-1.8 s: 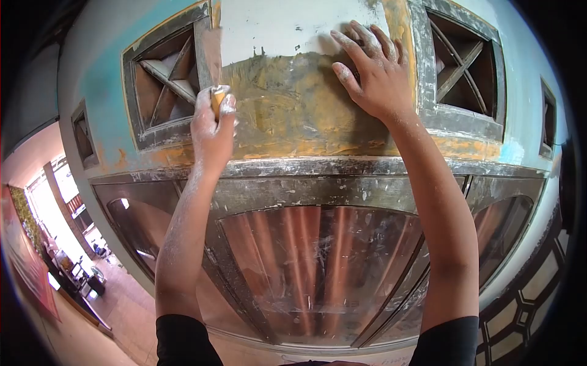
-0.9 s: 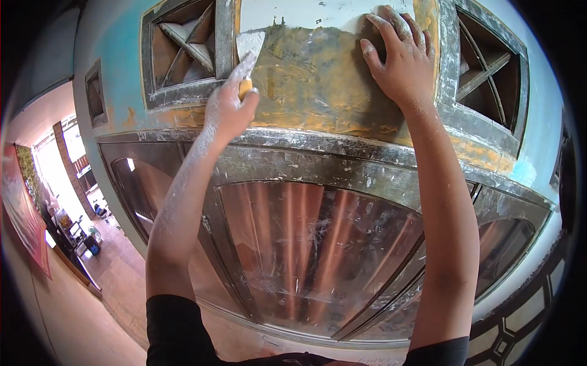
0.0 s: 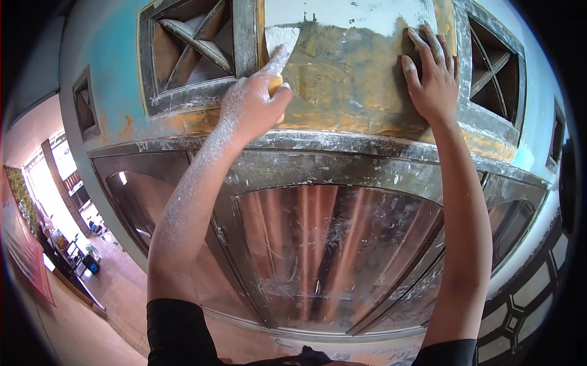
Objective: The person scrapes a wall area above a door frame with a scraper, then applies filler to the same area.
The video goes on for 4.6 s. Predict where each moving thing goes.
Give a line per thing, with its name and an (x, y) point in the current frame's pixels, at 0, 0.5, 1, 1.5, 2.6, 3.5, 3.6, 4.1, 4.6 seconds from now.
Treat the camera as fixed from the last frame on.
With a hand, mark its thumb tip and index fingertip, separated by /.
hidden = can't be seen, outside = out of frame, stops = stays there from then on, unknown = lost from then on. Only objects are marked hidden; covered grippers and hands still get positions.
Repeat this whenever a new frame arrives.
metal scraper with yellow handle: (278, 69) (277, 71) (279, 68) (279, 66) (282, 68) (277, 61) (275, 55) outside hidden
left hand: (287, 89)/(281, 47) (286, 89)/(279, 56) (290, 85)/(282, 50) (287, 78)/(281, 45) (290, 85)/(283, 58) (288, 75)/(278, 36) (285, 65)/(277, 26) (270, 14)/outside outside

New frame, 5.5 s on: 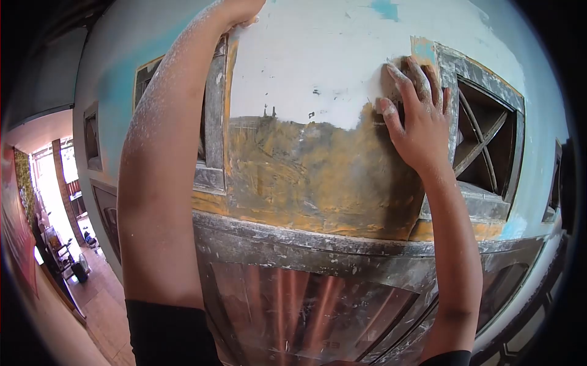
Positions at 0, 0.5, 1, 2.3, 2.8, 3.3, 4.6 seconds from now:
left hand: outside outside outside outside outside outside (284, 6)/(272, 1)

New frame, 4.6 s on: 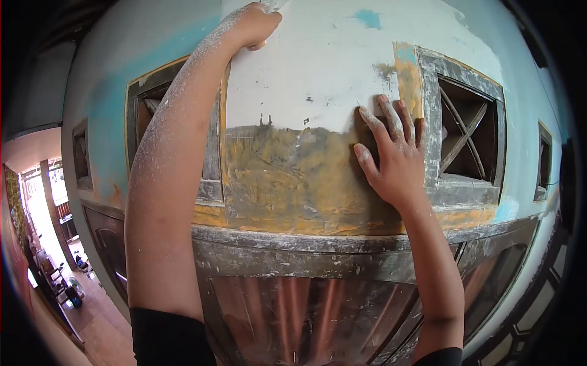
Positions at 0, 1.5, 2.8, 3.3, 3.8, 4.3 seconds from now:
metal scraper with yellow handle: (270, 9) hidden (350, 29) hidden hidden hidden
left hand: (274, 19)/(261, 14) (300, 42)/(275, 43) (276, 77)/(264, 53) (280, 78)/(265, 45) stops
right hand: (362, 146)/(366, 111) (362, 147)/(366, 116) (347, 46)/(353, 26) outside outside outside

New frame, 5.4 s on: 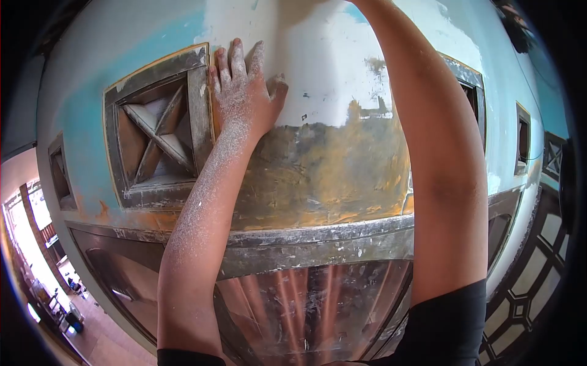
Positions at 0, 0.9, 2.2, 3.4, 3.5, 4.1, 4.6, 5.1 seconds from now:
metal scraper with yellow handle: hidden hidden hidden hidden hidden hidden (376, 121) (356, 119)
left hand: (274, 77)/(257, 41) (280, 97)/(267, 56) (279, 106)/(270, 66) unknown
right hand: outside outside (389, 1)/outside (429, 17)/(431, 14) (425, 11)/(427, 9) (398, 77)/(403, 60) (369, 139)/(375, 119) (350, 142)/(360, 123)

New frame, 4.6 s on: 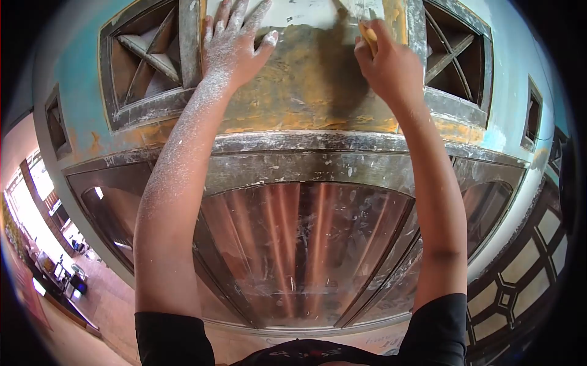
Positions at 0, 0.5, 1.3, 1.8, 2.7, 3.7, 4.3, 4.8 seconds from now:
metal scraper with yellow handle: (365, 27) (344, 23) (313, 63) (297, 69) (336, 75) (373, 77) (423, 14) (435, 6)
left hand: (267, 36)/(261, 0) (266, 40)/(257, 5) (252, 58)/(243, 21) unknown
right hand: (358, 43)/(365, 26) (337, 43)/(348, 28) (304, 93)/(317, 71) (290, 100)/(302, 76) (329, 100)/(342, 81) (364, 102)/(379, 82) (421, 28)/(426, 17) (434, 16)/(438, 7)

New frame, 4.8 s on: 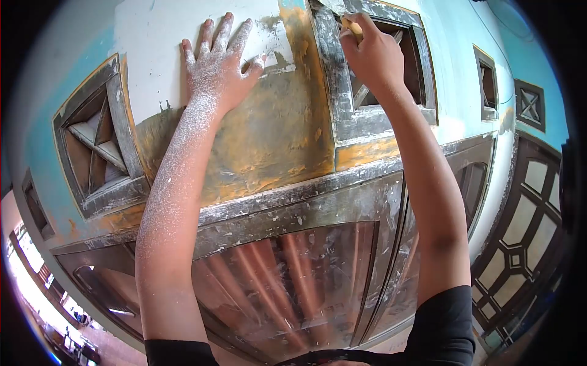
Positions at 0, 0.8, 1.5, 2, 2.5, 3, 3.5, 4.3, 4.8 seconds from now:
metal scraper with yellow handle: (346, 19) (343, 10) (345, 6) (347, 3) (342, 5) (342, 3) outside outside hidden
right hand: (346, 32)/(351, 18) (343, 11)/(349, 6) (346, 5)/(348, 2) (347, 7)/(349, 5) (345, 8)/(349, 4) (344, 10)/(350, 5) (336, 3)/outside outside outside

